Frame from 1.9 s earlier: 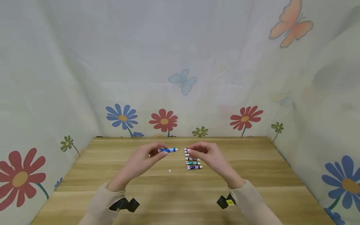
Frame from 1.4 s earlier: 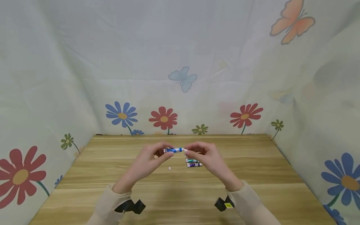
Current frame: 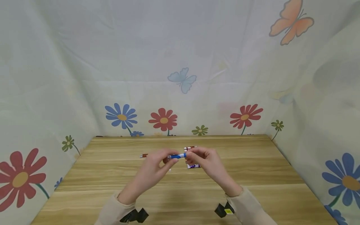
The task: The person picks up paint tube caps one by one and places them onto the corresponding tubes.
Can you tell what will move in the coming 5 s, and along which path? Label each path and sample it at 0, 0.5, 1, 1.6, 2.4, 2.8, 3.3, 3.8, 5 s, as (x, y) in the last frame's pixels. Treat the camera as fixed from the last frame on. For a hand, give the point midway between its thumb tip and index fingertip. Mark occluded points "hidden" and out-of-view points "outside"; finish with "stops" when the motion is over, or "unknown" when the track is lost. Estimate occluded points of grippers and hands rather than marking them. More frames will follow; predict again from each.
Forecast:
right hand: (183, 153) (182, 153) (181, 158) (181, 158) (182, 159) (182, 156) (182, 161) (182, 161) (184, 157)

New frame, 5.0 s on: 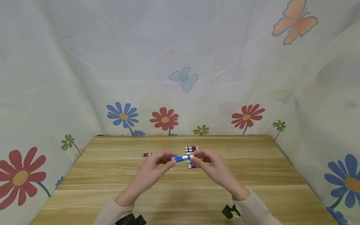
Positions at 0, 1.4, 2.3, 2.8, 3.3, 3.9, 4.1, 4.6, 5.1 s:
blue paint tube: (181, 159) (194, 159) (194, 167) (195, 170) stops
small white tube cap: (192, 157) (202, 157) (202, 166) (202, 170) stops
left hand: (174, 157) (185, 159) (186, 168) stops
right hand: (187, 157) (198, 156) (198, 166) (199, 170) stops

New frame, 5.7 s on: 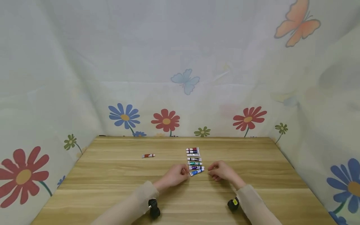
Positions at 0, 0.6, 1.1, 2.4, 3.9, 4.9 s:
red-brown paint tube: (148, 156) (148, 156) (148, 156) (148, 156) (150, 159) (147, 181)
small white tube cap: hidden (171, 170) (171, 170) (171, 170) (171, 172) (197, 178)
left hand: (185, 174) (165, 177) (145, 175) (135, 150) (147, 160) (143, 181)
right hand: (204, 170) (205, 172) (196, 172) (170, 171) (168, 172) (192, 177)

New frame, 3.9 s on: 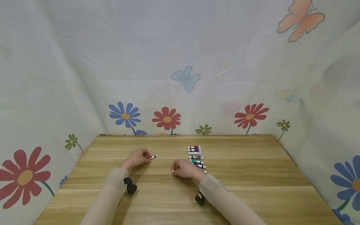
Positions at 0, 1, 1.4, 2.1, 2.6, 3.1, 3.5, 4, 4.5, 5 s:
red-brown paint tube: (151, 158) (148, 180) (151, 178) (168, 167) (177, 164) (181, 166) (180, 168) stops
small white tube cap: (173, 171) (199, 176) (212, 168) (206, 167) (199, 163) (194, 166) stops
left hand: (149, 158) (145, 180) (149, 178) (167, 167) (176, 164) (181, 166) (180, 168) (182, 170) stops
right hand: (170, 171) (194, 175) (207, 166) (203, 166) (195, 163) (190, 165) (189, 167) (190, 169) (190, 167) (191, 164)

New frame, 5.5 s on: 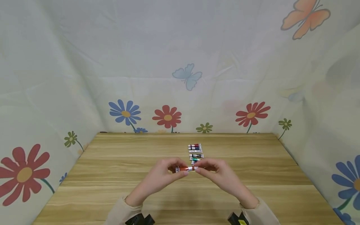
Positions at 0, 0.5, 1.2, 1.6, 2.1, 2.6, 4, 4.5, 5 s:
red-brown paint tube: (185, 169) (186, 170) (187, 167) (187, 168) (188, 167) (193, 163) (195, 175) (196, 174) (198, 173)
small white tube cap: (196, 168) (196, 169) (198, 165) (196, 166) (198, 165) (202, 163) (202, 176) (204, 175) (206, 173)
left hand: (186, 169) (187, 171) (185, 166) (186, 167) (187, 165) (185, 161) (186, 172) (187, 171) (189, 170)
right hand: (191, 167) (192, 166) (193, 162) (193, 165) (194, 164) (199, 161) (200, 175) (201, 173) (202, 170)

